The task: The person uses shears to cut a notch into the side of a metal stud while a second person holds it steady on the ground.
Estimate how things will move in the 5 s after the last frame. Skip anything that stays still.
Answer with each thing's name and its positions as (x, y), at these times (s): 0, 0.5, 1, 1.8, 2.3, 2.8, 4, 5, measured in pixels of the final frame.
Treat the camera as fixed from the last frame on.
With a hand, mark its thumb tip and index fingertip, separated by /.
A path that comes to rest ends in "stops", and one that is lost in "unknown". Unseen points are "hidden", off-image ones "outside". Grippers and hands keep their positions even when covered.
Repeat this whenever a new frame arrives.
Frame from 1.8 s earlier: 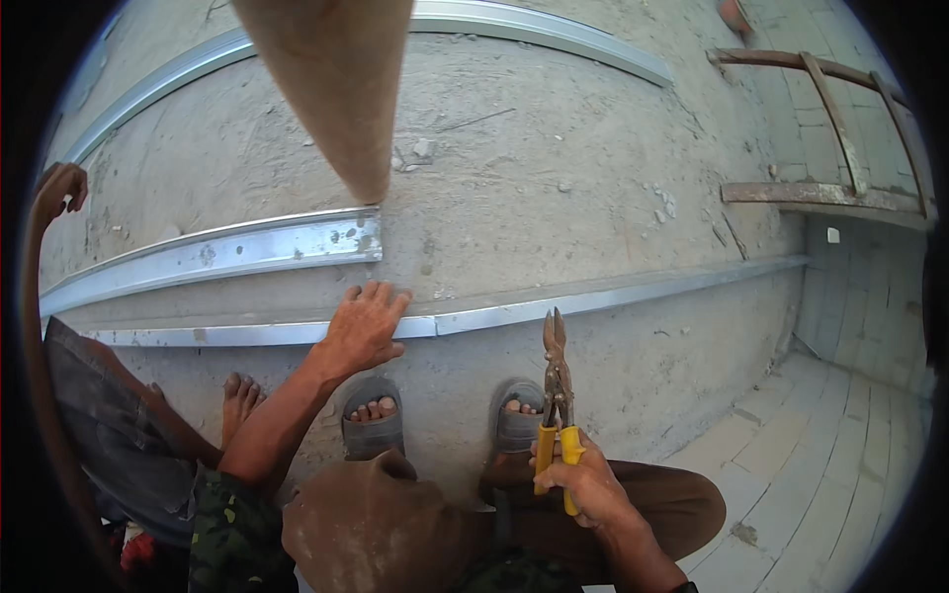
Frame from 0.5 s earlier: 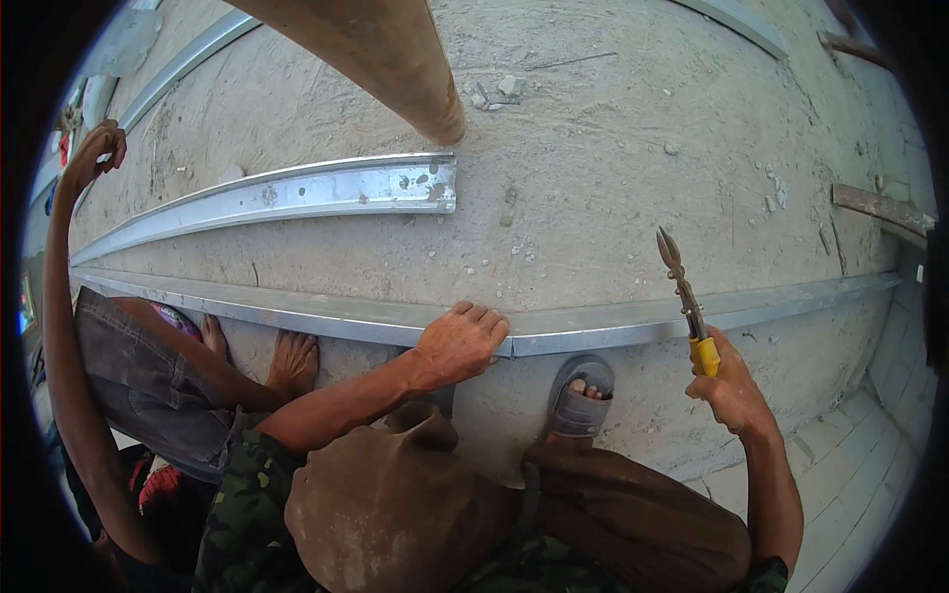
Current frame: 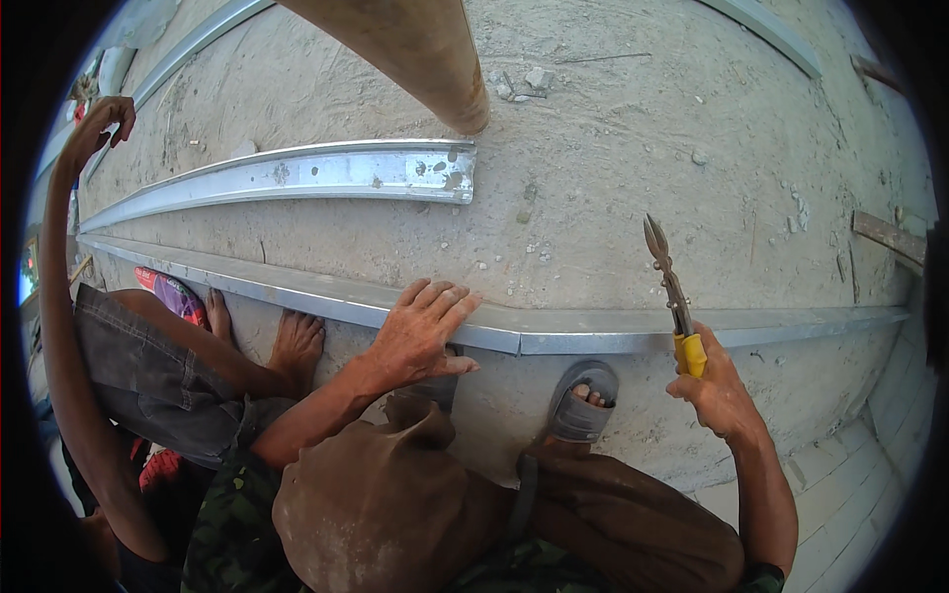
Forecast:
yellow-handled metal shears: (676, 301) (568, 429) (595, 405) (590, 258) (598, 286) (607, 272) (609, 334) (564, 455)
long notched metal stud: (477, 329) (479, 329) (461, 317) (456, 284) (425, 317) (416, 292) (465, 313) (472, 322)
left hand: (470, 363)/(474, 297) (469, 343)/(481, 309) (422, 310)/(390, 259) (281, 248)/(274, 259) (261, 267)/(253, 266) (249, 240)/(241, 241) (252, 186)/(253, 187) (253, 190)/(256, 193)
right hand: (675, 389)/(691, 332) (552, 512)/(568, 480) (589, 492)/(621, 425) (655, 340)/(662, 287) (659, 349)/(668, 302) (666, 336)/(667, 286) (657, 372)/(653, 313) (560, 530)/(568, 498)

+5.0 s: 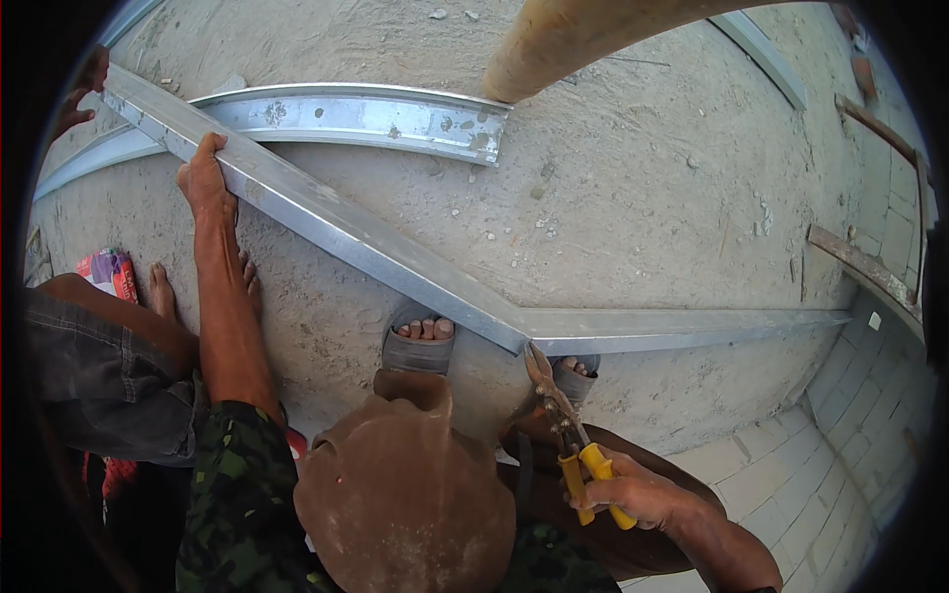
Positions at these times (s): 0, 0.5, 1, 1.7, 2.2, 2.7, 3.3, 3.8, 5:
yellow-handled metal shears: (566, 427) (568, 423) (569, 420) (557, 412) (553, 421) (545, 417) (537, 415) (540, 412) (546, 416)
left hand: (220, 135)/(220, 142) (217, 138)/(218, 145) (217, 140)/(216, 148) (218, 148)/(218, 154) (215, 146)/(216, 155) (213, 150)/(215, 155) (215, 147)/(217, 151) (218, 152)/(220, 154) (260, 183)/(200, 190)
right hand: (579, 500)/(570, 470) (575, 497)/(570, 473) (571, 492)/(572, 471) (543, 468)/(556, 450) (543, 483)/(556, 448) (525, 483)/(550, 450) (518, 480)/(538, 457) (524, 468)/(533, 450) (528, 468)/(548, 447)

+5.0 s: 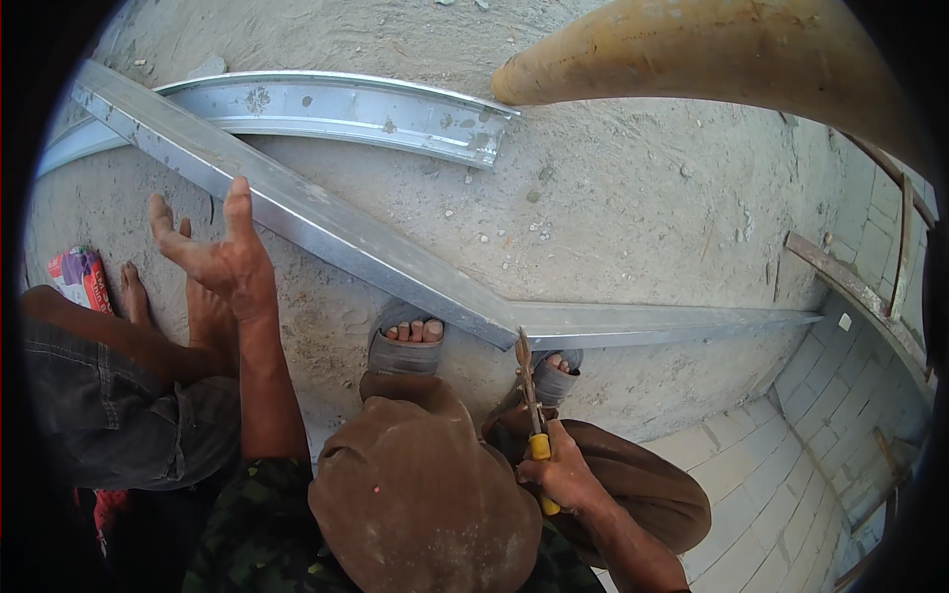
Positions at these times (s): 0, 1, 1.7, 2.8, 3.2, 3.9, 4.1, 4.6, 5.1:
yellow-handled metal shears: (534, 415) (561, 423) (562, 414) (563, 403) (559, 402) (555, 382) (546, 384) (558, 394) (563, 403)
long notched metal stud: (437, 291) (422, 290) (426, 289) (461, 308) stops
left hand: (240, 181)/(173, 189) (480, 335)/(481, 322) (468, 382)/(480, 355) outside/(558, 588) (580, 473)/(560, 459) (577, 454)/(572, 435) (578, 456)/(576, 434) (552, 442)/(593, 411) (528, 453)/(585, 415)
right hand: (518, 467)/(535, 445) (552, 471)/(550, 457) (556, 456)/(557, 455) (573, 426)/(559, 425) (569, 429)/(561, 425) (592, 404)/(623, 407) (588, 399)/(612, 405) (585, 436)/(599, 438) (564, 447)/(569, 449)

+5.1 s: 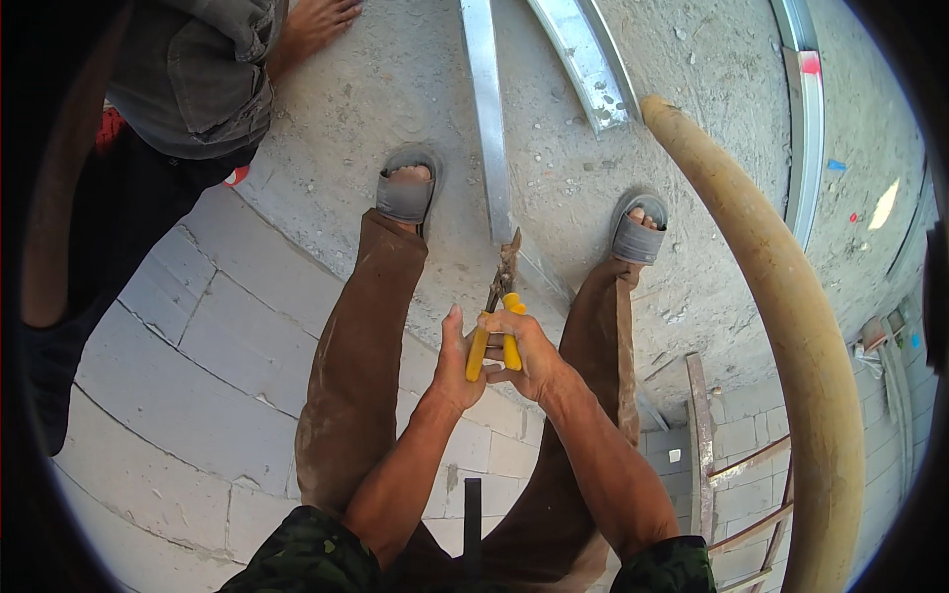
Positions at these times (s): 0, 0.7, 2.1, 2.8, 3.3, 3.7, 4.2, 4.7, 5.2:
yellow-handled metal shears: (501, 294) (485, 295) (490, 293) (478, 293) (482, 290) (474, 282) (470, 279) (472, 287) (460, 325)
long notched metal stud: (497, 184) (490, 181) (501, 187) (494, 179) (494, 179) (494, 179) (494, 179) (483, 165) (483, 169)
left hand: (451, 308)/(498, 315) (520, 147)/(463, 131) (507, 158)/(481, 135) (483, 334)/(442, 326) (463, 318)/(457, 326) (446, 309)/(447, 318) (455, 289)/(421, 289) (492, 180)/(472, 158) (493, 183)/(476, 162)
right hand: (489, 319)/(483, 325) (459, 331)/(458, 328) (460, 327)/(460, 324) (455, 326)/(451, 325) (465, 322)/(455, 332) (454, 309)/(445, 322) (445, 307)/(443, 311) (445, 323)/(445, 317) (437, 371)/(433, 350)

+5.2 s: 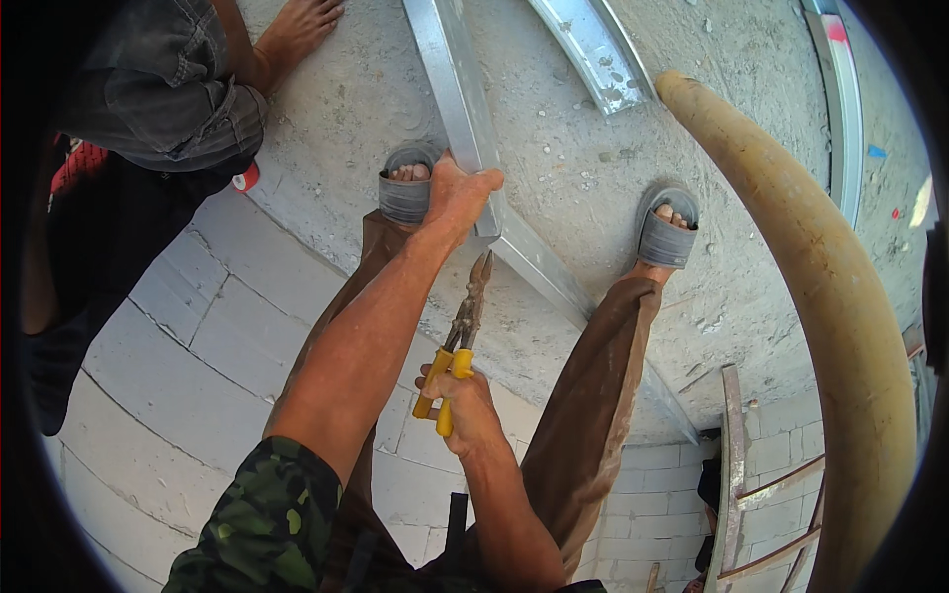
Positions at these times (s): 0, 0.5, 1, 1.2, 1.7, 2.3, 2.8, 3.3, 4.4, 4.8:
yellow-handled metal shears: (461, 335) (471, 321) (474, 301) (474, 284) (482, 285) (483, 295) (474, 299) (478, 306) stops
left hand: (498, 179)/(482, 158) (497, 178)/(486, 158) (497, 178)/(485, 148) (498, 181)/(486, 149) (501, 177)/(491, 150) (503, 190)/(497, 172) (494, 205)/(491, 187) (492, 208)/(489, 190) (490, 208)/(486, 197) (489, 201)/(488, 191)
right hand: (432, 384)/(433, 361) (440, 372)/(441, 355) (438, 340)/(444, 334) (439, 308)/(444, 311) (448, 321)/(453, 318) (452, 317)/(463, 318) (442, 328)/(455, 323) (451, 346)/(462, 331) (449, 348)/(460, 337) (445, 344)/(464, 329)

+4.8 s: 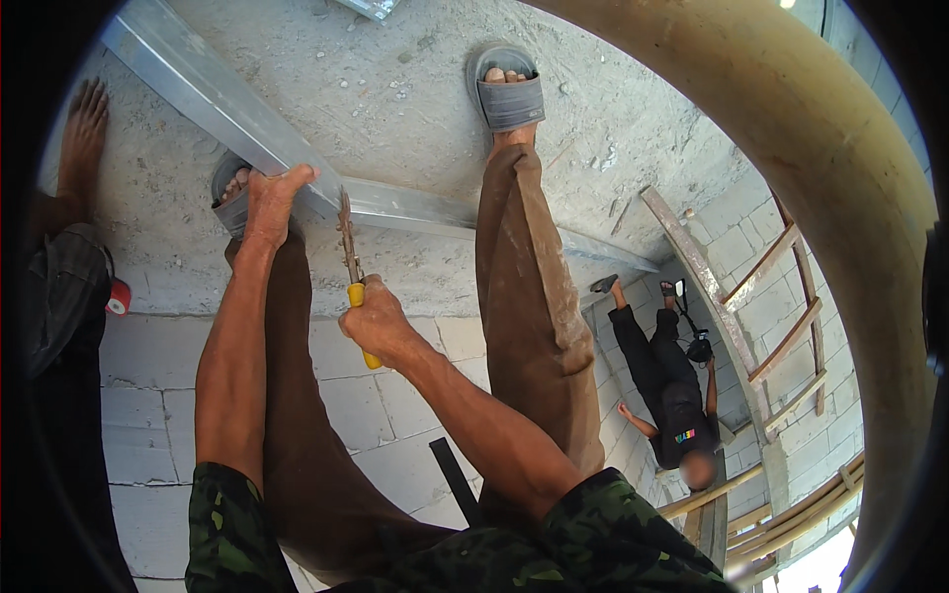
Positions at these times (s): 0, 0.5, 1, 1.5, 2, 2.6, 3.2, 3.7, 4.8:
yellow-handled metal shears: (354, 273) (349, 272) (351, 271) (334, 268) (355, 271) (359, 269) (358, 270) (348, 263) (334, 254)
long notched metal stud: (270, 148) (278, 156) (269, 149) (251, 148) (279, 156) (281, 155) (280, 156) (274, 155) (266, 161)
left hand: (305, 166)/(302, 158) (308, 169)/(299, 156) (305, 168)/(299, 161) (290, 169)/(278, 161) (311, 168)/(302, 154) (315, 168)/(306, 158) (313, 170)/(306, 160) (311, 165)/(294, 153) (311, 301)/(335, 306)
right hand: (349, 320)/(360, 294) (332, 316)/(349, 299) (336, 318)/(355, 296) (319, 306)/(344, 308) (335, 305)/(348, 311) (345, 311)/(358, 311) (345, 316)/(354, 312) (338, 308)/(348, 308) (320, 300)/(331, 304)

